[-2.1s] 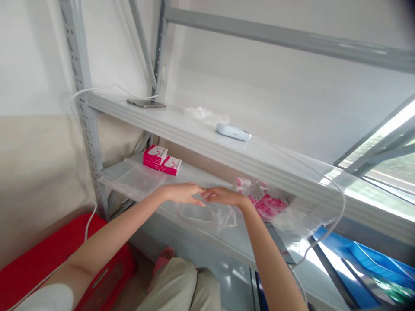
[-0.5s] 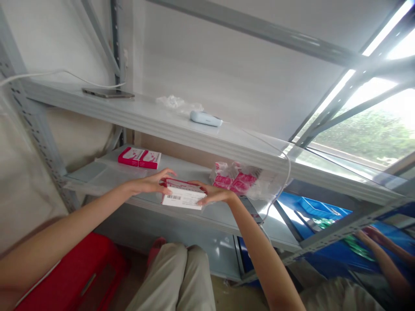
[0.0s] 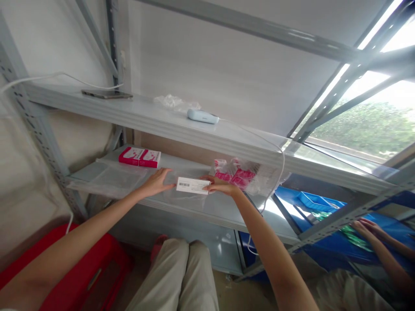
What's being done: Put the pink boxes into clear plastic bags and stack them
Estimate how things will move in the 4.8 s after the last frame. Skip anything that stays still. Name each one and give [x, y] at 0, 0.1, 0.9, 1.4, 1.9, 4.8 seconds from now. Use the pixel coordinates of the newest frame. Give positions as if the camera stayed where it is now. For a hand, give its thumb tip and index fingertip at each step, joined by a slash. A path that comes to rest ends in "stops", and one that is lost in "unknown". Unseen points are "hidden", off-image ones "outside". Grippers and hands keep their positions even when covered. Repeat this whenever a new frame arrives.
pink and white box bundle: [193, 185] [191, 188] [187, 179] [188, 177] [189, 175] [200, 193]
clear plastic bag: [187, 195] [187, 199] [185, 186] [186, 184] [188, 181] [201, 186]
left hand: [174, 185]/[174, 173] [172, 192]/[172, 181] [188, 200]/[197, 195] [191, 197]/[199, 191] [196, 200]/[201, 194] [200, 178]/[196, 175]
right hand: [205, 190]/[198, 180] [204, 192]/[198, 182] [194, 185]/[194, 177] [194, 182]/[195, 176] [194, 179]/[198, 174] [217, 183]/[215, 172]

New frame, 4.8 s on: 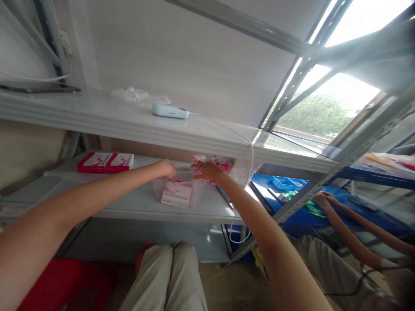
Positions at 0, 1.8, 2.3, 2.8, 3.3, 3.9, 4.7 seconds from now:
pink and white box bundle: [177, 194] [176, 199] [176, 202] stops
clear plastic bag: [178, 187] [176, 191] [173, 195] [176, 194] [174, 195] [176, 199] [177, 201]
left hand: [177, 178]/[173, 175] [162, 165]/[161, 172] [163, 175]/[167, 161] [176, 177]/[177, 184] [182, 182]/[186, 183] [174, 183]/[176, 180] [168, 185]/[170, 188]
right hand: [195, 181]/[192, 170] [200, 174]/[199, 177] [192, 179]/[190, 165] [187, 173]/[179, 180] [178, 180]/[176, 175] [181, 181]/[178, 190] [191, 211]/[184, 212]

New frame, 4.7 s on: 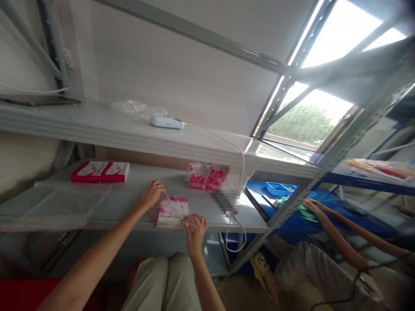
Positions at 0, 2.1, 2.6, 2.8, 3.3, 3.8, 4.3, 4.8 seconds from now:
pink and white box bundle: [173, 213] [201, 179] [201, 181] stops
clear plastic bag: [173, 210] [201, 178] [201, 180] [200, 180] [196, 179] stops
right hand: [187, 220]/[181, 221] [202, 179]/[204, 173] [198, 181]/[201, 178] unknown

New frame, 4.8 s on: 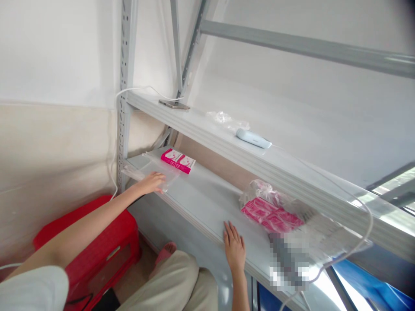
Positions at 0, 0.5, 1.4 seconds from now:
clear plastic bag: [154, 174] [151, 170] [216, 212]
left hand: [163, 186]/[165, 183] [160, 176]/[161, 179] [202, 218]/[206, 208]

